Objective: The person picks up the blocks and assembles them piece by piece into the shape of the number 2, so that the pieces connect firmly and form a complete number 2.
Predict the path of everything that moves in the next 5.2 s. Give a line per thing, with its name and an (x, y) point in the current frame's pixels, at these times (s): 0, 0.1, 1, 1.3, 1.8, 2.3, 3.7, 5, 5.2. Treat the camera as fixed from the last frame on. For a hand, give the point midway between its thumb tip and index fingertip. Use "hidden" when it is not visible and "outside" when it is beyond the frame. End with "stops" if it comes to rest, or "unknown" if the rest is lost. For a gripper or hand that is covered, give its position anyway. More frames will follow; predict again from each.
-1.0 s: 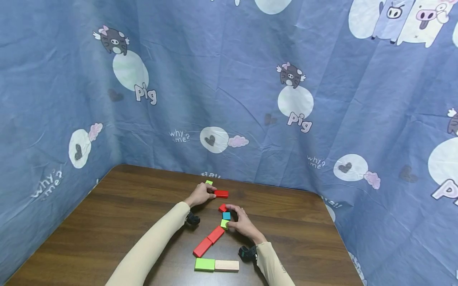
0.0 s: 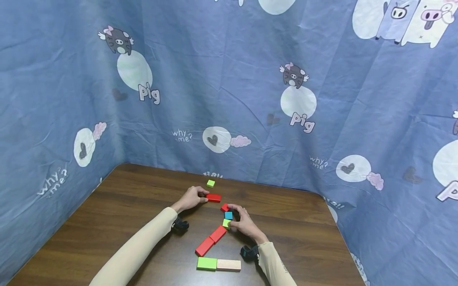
left hand: (202, 196) (202, 196) (202, 201) (202, 201) (203, 202) (203, 202) (199, 198) (198, 183) (200, 181)

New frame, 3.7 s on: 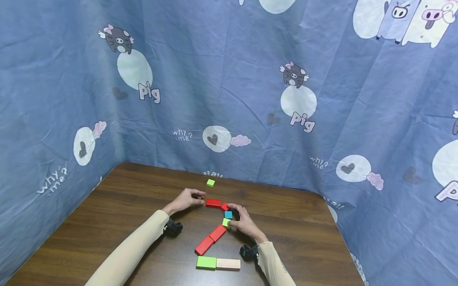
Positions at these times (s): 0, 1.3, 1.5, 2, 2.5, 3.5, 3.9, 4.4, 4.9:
small lime green square block: (210, 183) (210, 183) (210, 183) (210, 183) (211, 183) (206, 187) (204, 190) (199, 197) (198, 201)
left hand: (199, 198) (198, 182) (200, 180) (202, 180) (204, 181) (199, 185) (197, 189) (192, 195) (191, 199)

